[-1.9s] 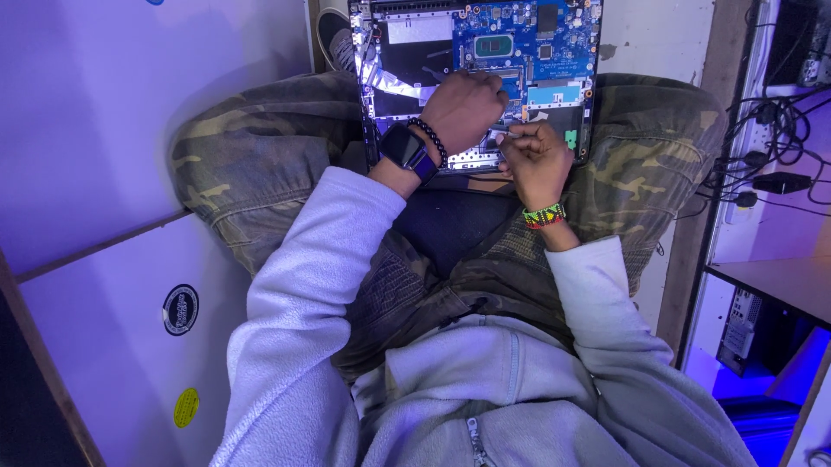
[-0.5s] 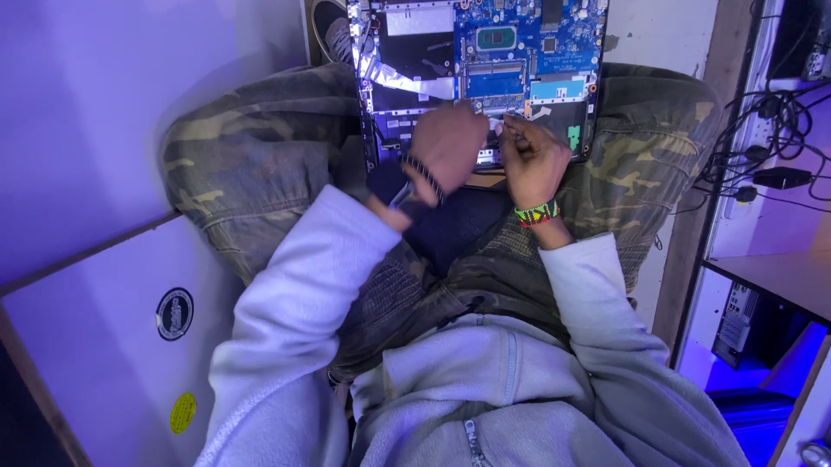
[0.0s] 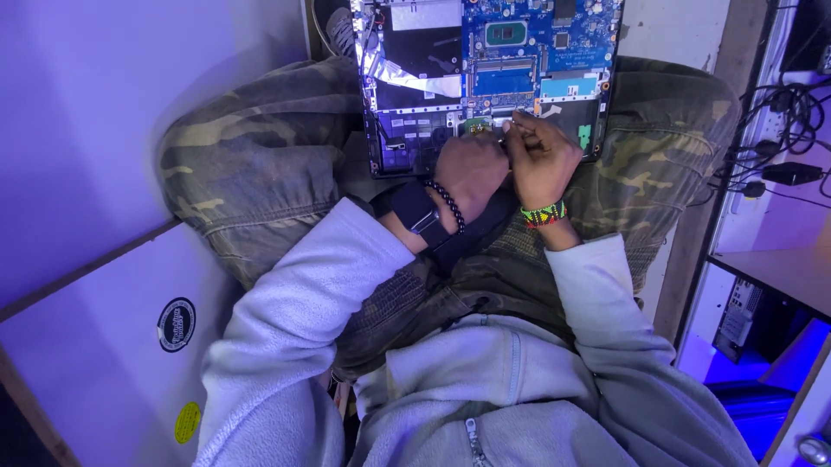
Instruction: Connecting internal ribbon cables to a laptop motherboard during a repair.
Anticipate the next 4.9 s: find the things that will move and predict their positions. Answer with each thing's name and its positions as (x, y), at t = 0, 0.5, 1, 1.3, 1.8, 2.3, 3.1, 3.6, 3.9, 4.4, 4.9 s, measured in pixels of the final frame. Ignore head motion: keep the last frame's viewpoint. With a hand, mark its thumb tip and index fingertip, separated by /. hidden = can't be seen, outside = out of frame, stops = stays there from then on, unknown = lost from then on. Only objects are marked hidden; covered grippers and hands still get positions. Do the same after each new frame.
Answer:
short flat ribbon cable with white end: (501, 126) (502, 126) (506, 124) (503, 125) (502, 125) hidden hidden hidden hidden hidden outside
left hand: (497, 154)/(491, 157) (503, 152)/(494, 123) (496, 148)/(489, 144) (490, 154)/(491, 156) (496, 139)/(489, 145) (497, 141)/(498, 135) (483, 135)/(495, 132) (495, 129)/(495, 132) (493, 130)/(495, 132) (493, 131)/(493, 132) (493, 139)/(491, 131)
right hand: (505, 124)/(511, 113) (507, 123)/(510, 116) (512, 124)/(514, 115) (508, 123)/(512, 123) (511, 121)/(515, 123) (515, 125)/(520, 124) (519, 137)/(520, 125) (515, 136)/(513, 126) (513, 135)/(515, 128) stops

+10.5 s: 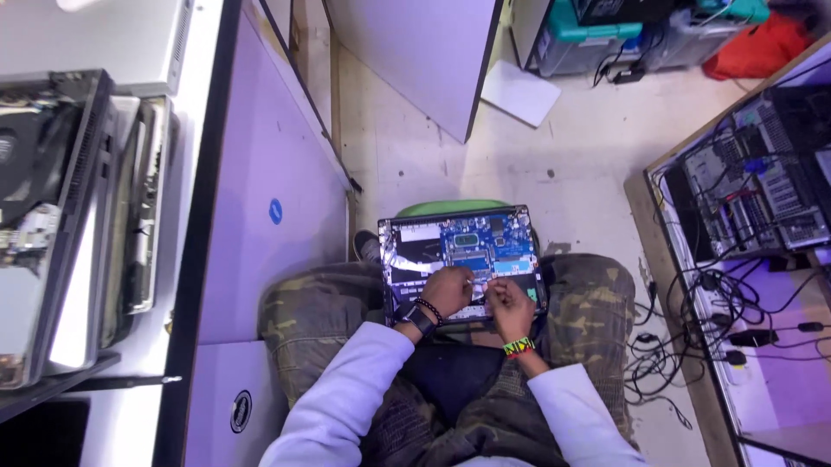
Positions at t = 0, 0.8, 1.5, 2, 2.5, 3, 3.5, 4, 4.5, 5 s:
left hand: (470, 286)/(471, 280) (476, 306)/(465, 293) (472, 303)/(462, 284) (473, 302)/(462, 284) (473, 305)/(462, 283) (475, 307)/(463, 285) stops
right hand: (486, 290)/(488, 285) (471, 282)/(473, 276) (467, 276)/(470, 274) stops

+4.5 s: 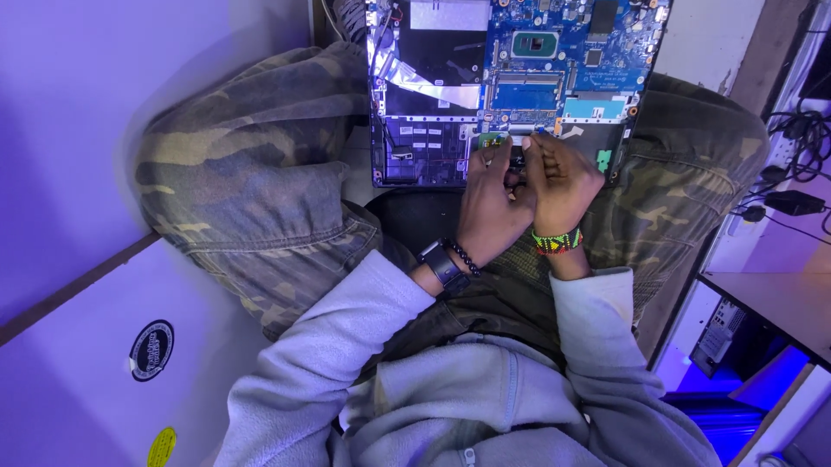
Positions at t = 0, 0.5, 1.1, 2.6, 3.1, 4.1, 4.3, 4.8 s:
short flat ribbon cable with white end: (518, 143) (516, 143) (532, 156) (535, 145) (534, 149) stops
left hand: (523, 190)/(509, 140) (519, 191)/(508, 139) (537, 188)/(534, 144) (529, 160)/(528, 132) (524, 160)/(522, 141) (530, 155)/(537, 137) (529, 155)/(538, 138) (525, 154)/(532, 127)
right hand: (524, 138)/(530, 137) (523, 135)/(529, 133) (540, 154)/(541, 144) (541, 145)/(548, 135) (540, 151)/(550, 133) (543, 149)/(543, 141) (544, 151)/(545, 142) (546, 153)/(552, 142)

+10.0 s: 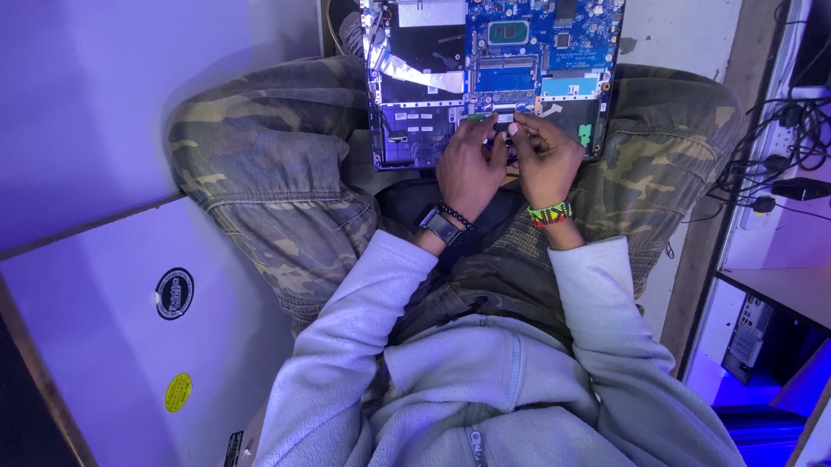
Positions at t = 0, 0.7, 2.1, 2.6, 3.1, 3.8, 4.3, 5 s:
left hand: (502, 137)/(499, 115) (500, 138)/(497, 114) (502, 137)/(497, 113) (501, 129)/(499, 110) (496, 122)/(509, 98) (504, 133)/(502, 123) (508, 139)/(507, 125) (501, 122)/(503, 112)

